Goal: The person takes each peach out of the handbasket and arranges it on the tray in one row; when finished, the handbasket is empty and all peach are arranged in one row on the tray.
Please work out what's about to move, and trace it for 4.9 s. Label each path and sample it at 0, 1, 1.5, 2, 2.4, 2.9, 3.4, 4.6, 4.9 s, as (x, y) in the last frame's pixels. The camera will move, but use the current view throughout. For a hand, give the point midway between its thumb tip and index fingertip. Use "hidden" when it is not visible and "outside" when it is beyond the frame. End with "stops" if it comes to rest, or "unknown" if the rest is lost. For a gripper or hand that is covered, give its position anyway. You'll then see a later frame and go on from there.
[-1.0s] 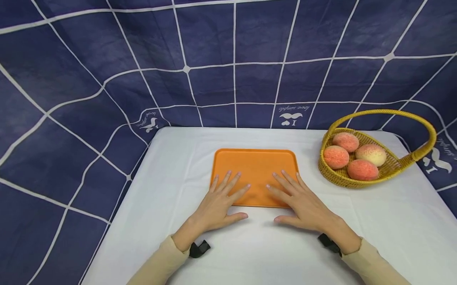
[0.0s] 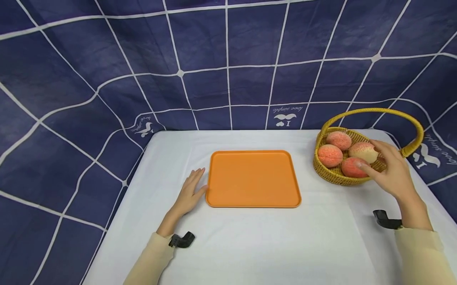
pink peach: (354, 167) (356, 167) (356, 167) (362, 161) (349, 157) (284, 154) (236, 159) (218, 169) (219, 169)
right hand: (365, 151) (356, 164) (356, 164) (365, 158) (354, 152) (285, 150) (232, 157) (214, 168) (214, 169)

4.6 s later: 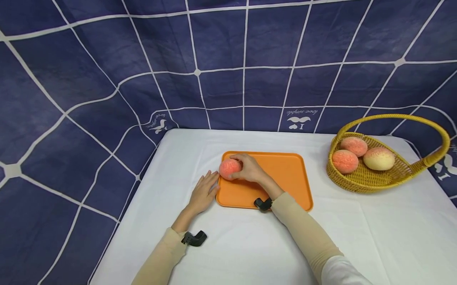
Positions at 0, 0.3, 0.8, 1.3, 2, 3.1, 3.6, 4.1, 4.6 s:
pink peach: (345, 162) (345, 162) (345, 162) (345, 162) (345, 162) (346, 161) (351, 157) (346, 153) (297, 159)
right hand: (226, 168) (227, 168) (242, 164) (308, 158) (359, 155) (351, 158) (356, 153) (348, 148) (298, 156)

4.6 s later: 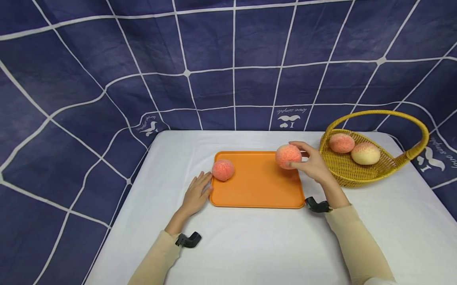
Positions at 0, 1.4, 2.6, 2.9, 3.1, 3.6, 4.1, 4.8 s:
pink peach: (288, 157) (246, 168) stops
right hand: (289, 153) (242, 167) (318, 150) (367, 142) (378, 141) (373, 147) (371, 149) (375, 149)

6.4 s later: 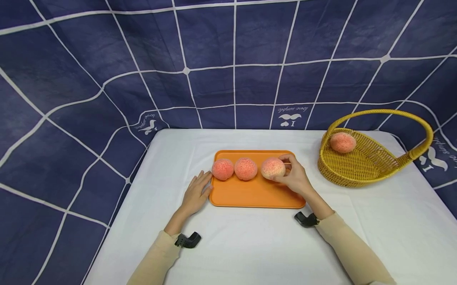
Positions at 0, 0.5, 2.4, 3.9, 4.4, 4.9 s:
pink peach: (343, 142) (343, 142) (343, 142) (348, 144) (339, 152) (311, 160)
right hand: (275, 169) (272, 170) (351, 135) (351, 140) (343, 150) (313, 159)

